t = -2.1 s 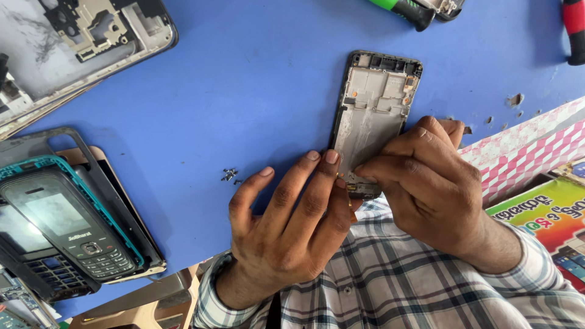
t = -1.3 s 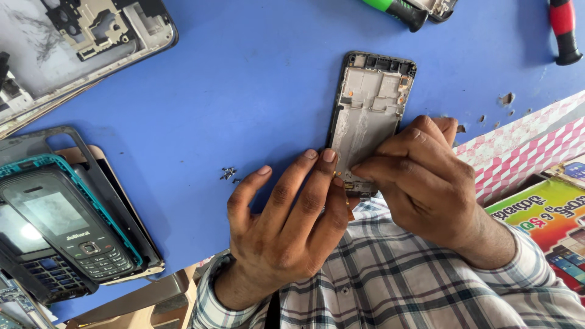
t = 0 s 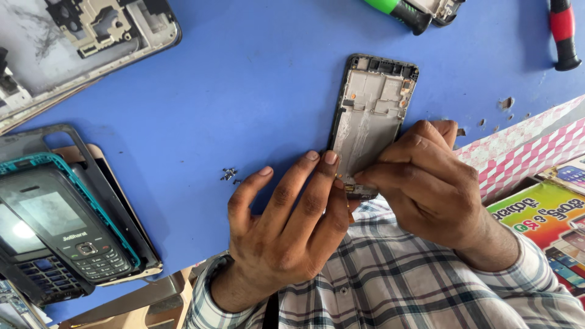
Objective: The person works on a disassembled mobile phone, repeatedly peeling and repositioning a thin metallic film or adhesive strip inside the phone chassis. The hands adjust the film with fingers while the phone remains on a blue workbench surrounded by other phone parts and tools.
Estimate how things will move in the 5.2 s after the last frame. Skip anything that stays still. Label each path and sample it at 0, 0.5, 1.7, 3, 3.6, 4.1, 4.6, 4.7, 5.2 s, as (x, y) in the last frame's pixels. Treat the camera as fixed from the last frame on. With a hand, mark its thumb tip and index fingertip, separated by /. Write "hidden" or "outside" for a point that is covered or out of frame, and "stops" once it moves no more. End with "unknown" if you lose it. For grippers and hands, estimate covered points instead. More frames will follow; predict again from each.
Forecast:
thin small metal blade strip: (350, 177) (348, 172) (346, 174) (344, 171) hidden hidden (434, 166) (428, 164) (399, 165)
left hand: (355, 199)/(331, 196) (348, 193)/(330, 193) (349, 199)/(331, 193) (345, 197)/(328, 194) (349, 200)/(330, 193) (363, 215)/(341, 201) (364, 214)/(339, 168) (363, 209)/(335, 162) (352, 193)/(340, 170)
right hand: (368, 175)/(363, 175) (366, 171)/(361, 166) (364, 174)/(359, 170) (362, 173)/(356, 168) (379, 186)/(383, 179) (508, 184)/(495, 185) (439, 172)/(449, 175) (445, 147)/(450, 159) (431, 125)/(447, 119)

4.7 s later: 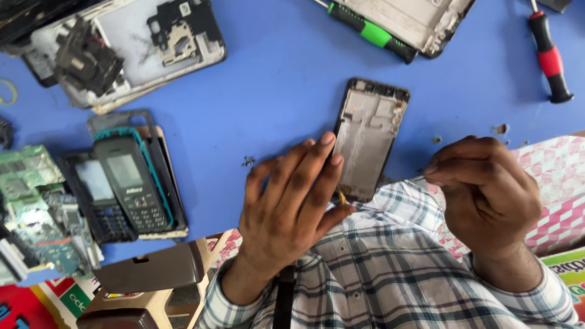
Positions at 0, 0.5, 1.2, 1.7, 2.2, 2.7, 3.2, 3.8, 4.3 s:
thin small metal blade strip: (422, 171) (394, 168) (353, 163) (365, 147) (510, 117) hidden hidden hidden hidden
left hand: (357, 204)/(334, 155) (347, 186)/(340, 166) (352, 198)/(332, 170) (351, 203)/(332, 167) (360, 265)/(335, 227) (224, 304)/(248, 274) (158, 290)/(196, 275) outside outside
right hand: (440, 157)/(441, 167) (419, 131)/(431, 126) (370, 154)/(367, 152) (385, 148)/(377, 144) (524, 130)/(517, 116) (519, 137)/(501, 140) (469, 132)/(472, 124) (463, 105)/(457, 120) (477, 99)/(477, 115)

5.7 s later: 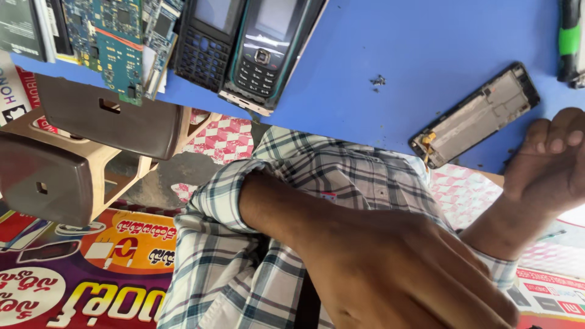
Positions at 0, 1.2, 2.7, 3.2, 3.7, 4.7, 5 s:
thin small metal blade strip: hidden hidden hidden (489, 210) hidden hidden outside
left hand: outside (464, 209)/(496, 162) (445, 169)/(433, 171) (532, 208)/(497, 198) (514, 175)/(515, 157) (563, 161)/(562, 152) outside
right hand: outside/(566, 157) outside outside (475, 225)/(468, 182) (445, 177)/(489, 139) (520, 191)/(504, 178) outside

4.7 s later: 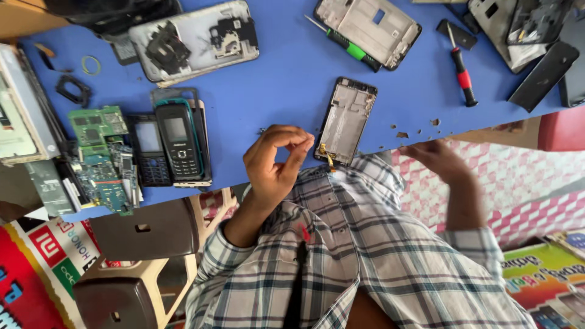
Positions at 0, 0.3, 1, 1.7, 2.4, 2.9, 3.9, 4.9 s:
left hand: (310, 139)/(301, 137) (329, 134)/(328, 130) (322, 155)/(320, 145) (318, 146)/(312, 138) (320, 147)/(316, 142) stops
right hand: (397, 148)/(390, 144) (402, 173)/(389, 154) (377, 111)/(380, 112) (345, 126)/(346, 122) (351, 131)/(343, 125) stops

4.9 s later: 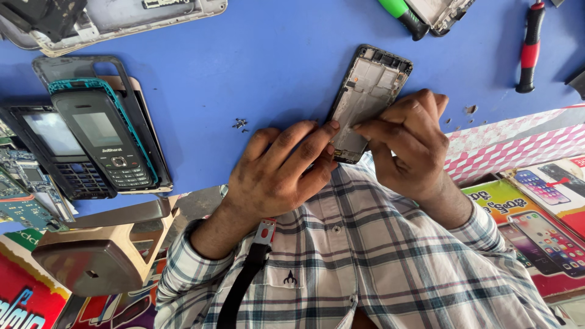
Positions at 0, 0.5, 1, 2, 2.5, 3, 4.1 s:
thin small metal blade strip: (351, 128) (345, 135) (341, 138) (340, 138) (340, 136) (341, 136) (342, 141)
right hand: (371, 128)/(361, 126) (360, 141)/(351, 135) (360, 138)/(350, 138) (358, 139)/(348, 139) (358, 137)/(349, 138) (363, 138)/(352, 139) (363, 140)/(352, 142)

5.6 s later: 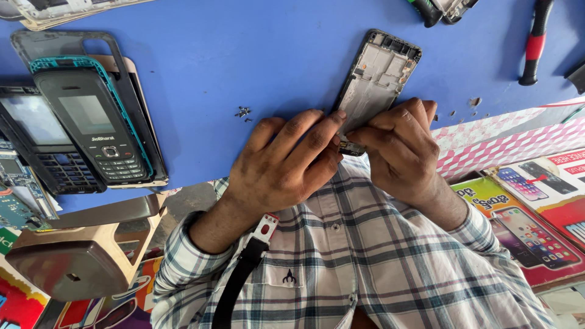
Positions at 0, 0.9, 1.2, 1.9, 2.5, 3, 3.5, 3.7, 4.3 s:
left hand: (333, 140)/(329, 137) (331, 141)/(329, 140) (338, 142)/(331, 141) (338, 138)/(343, 131) (357, 160)/(351, 97) (357, 137)/(343, 103) (352, 146)/(306, 153) (352, 148)/(304, 172) (350, 159)/(317, 163)
right hand: (360, 135)/(354, 134) (364, 134)/(353, 133) (367, 135)/(356, 134) (452, 64)/(443, 71) (473, 34)/(452, 43) (468, 21)/(448, 40) (472, 34)/(455, 59) (474, 52)/(454, 64) (457, 43)/(452, 38)

